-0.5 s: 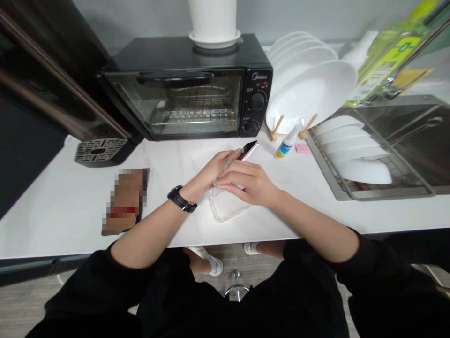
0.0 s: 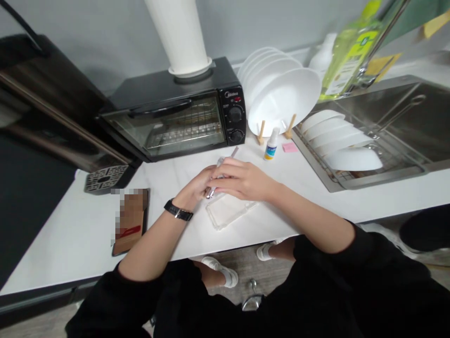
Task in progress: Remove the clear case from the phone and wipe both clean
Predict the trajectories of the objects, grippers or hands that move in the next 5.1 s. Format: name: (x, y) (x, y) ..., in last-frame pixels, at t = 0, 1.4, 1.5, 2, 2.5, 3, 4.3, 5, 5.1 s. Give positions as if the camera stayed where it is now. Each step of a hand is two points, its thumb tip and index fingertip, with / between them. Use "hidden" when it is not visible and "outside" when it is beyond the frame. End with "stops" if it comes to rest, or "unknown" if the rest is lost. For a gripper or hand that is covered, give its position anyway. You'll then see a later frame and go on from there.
smartphone with black screen: (221, 174) (219, 161) (219, 166) (218, 169) stops
white cleaning wipe: (213, 185) (227, 158) (227, 162) (220, 184) (228, 165) (216, 185) (218, 180) (226, 167) (222, 172)
left hand: (232, 170)/(225, 174) (222, 167)/(230, 160) (224, 170)/(230, 163) (233, 180)/(232, 169) (222, 172)/(231, 166) (232, 182)/(231, 169) (232, 176)/(231, 165) (221, 175)/(228, 167) (224, 174)/(228, 166)
right hand: (215, 190)/(208, 186) (229, 154)/(228, 151) (225, 155)/(227, 144) (217, 178)/(221, 174) (226, 158)/(232, 155) (214, 186)/(217, 185) (218, 177)/(220, 175) (225, 160)/(229, 158) (221, 167)/(225, 166)

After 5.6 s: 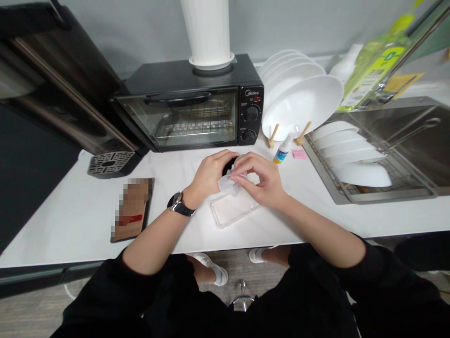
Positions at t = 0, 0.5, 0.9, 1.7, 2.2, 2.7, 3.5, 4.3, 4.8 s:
white cleaning wipe: (229, 182) (241, 167) (227, 186) (247, 160) (229, 184) (242, 170) (243, 168) (232, 179) (235, 177)
left hand: (243, 177)/(243, 164) (233, 174)/(240, 167) (243, 183)/(244, 162) (236, 173)/(241, 168) (241, 175)/(243, 163) (231, 174)/(240, 165) (233, 174)/(242, 164) (239, 176)/(241, 166) (235, 175)/(241, 165)
right hand: (231, 179)/(232, 180) (241, 160)/(244, 160) (227, 186)/(228, 187) (245, 152)/(250, 152) (231, 177)/(230, 178) (243, 159)/(244, 158) (244, 157)/(245, 157) (234, 176)/(234, 176) (236, 171)/(237, 172)

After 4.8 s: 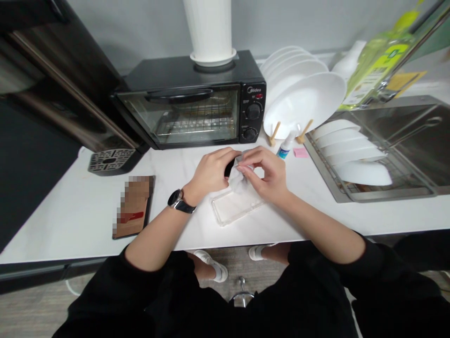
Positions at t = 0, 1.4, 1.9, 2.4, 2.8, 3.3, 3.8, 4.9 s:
white cleaning wipe: (237, 175) (230, 183) (242, 171) (232, 181) (239, 176) (232, 183) (243, 168) (243, 161)
left hand: (237, 173)/(242, 163) (244, 179)/(245, 161) (234, 174)/(236, 169) (244, 176)/(243, 159) (238, 174)/(238, 169) (243, 176)/(243, 162) (237, 174)/(240, 168) (231, 164)/(235, 156)
right hand: (238, 168)/(239, 169) (233, 181)/(231, 184) (246, 162)/(245, 163) (235, 178)/(233, 180) (241, 169)/(241, 170) (233, 180)/(232, 183) (246, 162)/(245, 161) (242, 153)/(255, 146)

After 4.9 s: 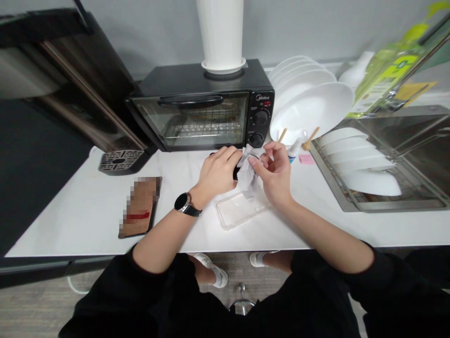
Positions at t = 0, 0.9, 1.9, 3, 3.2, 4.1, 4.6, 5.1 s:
smartphone with black screen: (235, 167) (247, 180) (242, 172) (238, 168) (235, 166) (242, 179) (234, 167) (245, 181)
white cleaning wipe: (249, 167) (271, 150) (228, 160) (226, 170) (228, 181) (235, 163) (232, 193) (248, 156)
left hand: (237, 169)/(241, 162) (249, 156)/(265, 182) (229, 151)/(250, 154) (227, 149)/(248, 154) (219, 148)/(247, 151) (234, 154)/(246, 158) (218, 149)/(246, 150) (238, 155)/(257, 164)
right hand: (249, 159)/(261, 152) (283, 143)/(275, 163) (232, 172)/(228, 175) (226, 171)/(223, 172) (226, 186)/(224, 189) (234, 159)/(232, 161) (235, 195)/(233, 198) (247, 152)/(247, 154)

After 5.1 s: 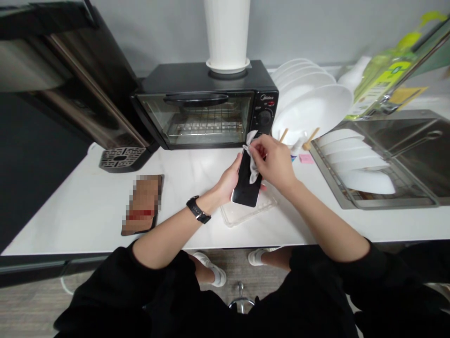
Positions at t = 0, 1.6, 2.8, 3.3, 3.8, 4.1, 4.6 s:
smartphone with black screen: (248, 178) hidden hidden (243, 168) (249, 183) (244, 167) (242, 166)
white cleaning wipe: (252, 154) (235, 172) (241, 172) (250, 181) (245, 163) (234, 178) (256, 175)
right hand: (251, 150)/(251, 152) (234, 167)/(233, 171) (242, 167)/(239, 170) (253, 182)/(248, 185) (246, 157)/(242, 159) (236, 178)/(232, 181) (259, 175)/(254, 179)

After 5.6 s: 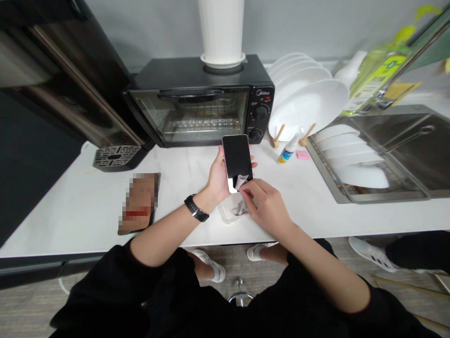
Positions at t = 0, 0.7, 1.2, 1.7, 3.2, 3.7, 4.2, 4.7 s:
smartphone with black screen: (238, 163) (247, 177) (236, 162) (246, 173) (247, 176) (243, 167) (241, 167) (240, 167)
white cleaning wipe: (240, 192) (243, 154) (230, 195) (256, 164) (240, 157) (247, 187) (248, 156) (245, 161)
left hand: (222, 144)/(250, 145) (238, 152)/(254, 158) (220, 144)/(248, 145) (239, 149)/(258, 156) (238, 153)/(252, 153) (228, 146)/(256, 148) unknown
right hand: (244, 191)/(240, 194) (243, 150)/(240, 153) (233, 189)/(230, 192) (259, 156)/(255, 159) (241, 152)/(237, 155) (246, 187)/(241, 190) (249, 153)/(242, 150) (242, 171)/(233, 150)

